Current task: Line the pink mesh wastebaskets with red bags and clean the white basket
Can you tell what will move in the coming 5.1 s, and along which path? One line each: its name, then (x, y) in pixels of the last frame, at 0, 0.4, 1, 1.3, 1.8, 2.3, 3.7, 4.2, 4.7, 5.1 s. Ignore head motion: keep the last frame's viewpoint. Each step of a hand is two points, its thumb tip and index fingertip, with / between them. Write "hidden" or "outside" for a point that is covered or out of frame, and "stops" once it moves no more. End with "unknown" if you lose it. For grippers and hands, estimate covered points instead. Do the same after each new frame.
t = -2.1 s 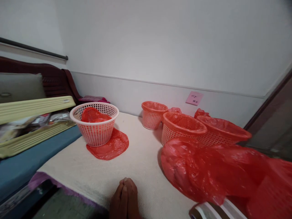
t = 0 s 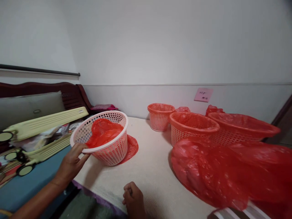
white mesh basket: (103, 139) (131, 151) (160, 185) (161, 181) (152, 171) (143, 167) (90, 143) (104, 142) (104, 143) (103, 149)
red plastic bag: (105, 135) (131, 150) (150, 179) (150, 178) (147, 169) (139, 163) (93, 143) (105, 137) (106, 136) (108, 149)
left hand: (91, 152)/(91, 150) (109, 171)/(112, 168) (128, 217)/(127, 211) (135, 208)/(133, 204) (128, 195)/(131, 184) (118, 180)/(118, 162) (78, 165)/(73, 160) (89, 154)/(87, 144) (103, 144)/(100, 149) (93, 182)/(91, 177)
right hand: (127, 192)/(125, 191) (151, 182)/(150, 182) (176, 178)/(173, 176) unknown

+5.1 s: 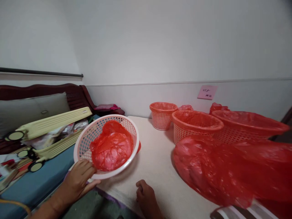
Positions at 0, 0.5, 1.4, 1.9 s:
white mesh basket: (108, 147) (111, 144) (112, 140) (111, 140)
red plastic bag: (112, 147) (114, 145) (113, 136) (113, 138)
left hand: (99, 178)/(97, 173) (102, 172)/(100, 168) (103, 146)/(100, 152) (102, 152)/(98, 157)

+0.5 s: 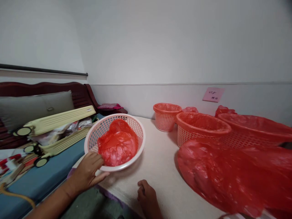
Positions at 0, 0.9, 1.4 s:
red plastic bag: (118, 144) (117, 135) (117, 137)
left hand: (106, 171)/(104, 167) (107, 145)/(104, 151) (106, 151)/(102, 156)

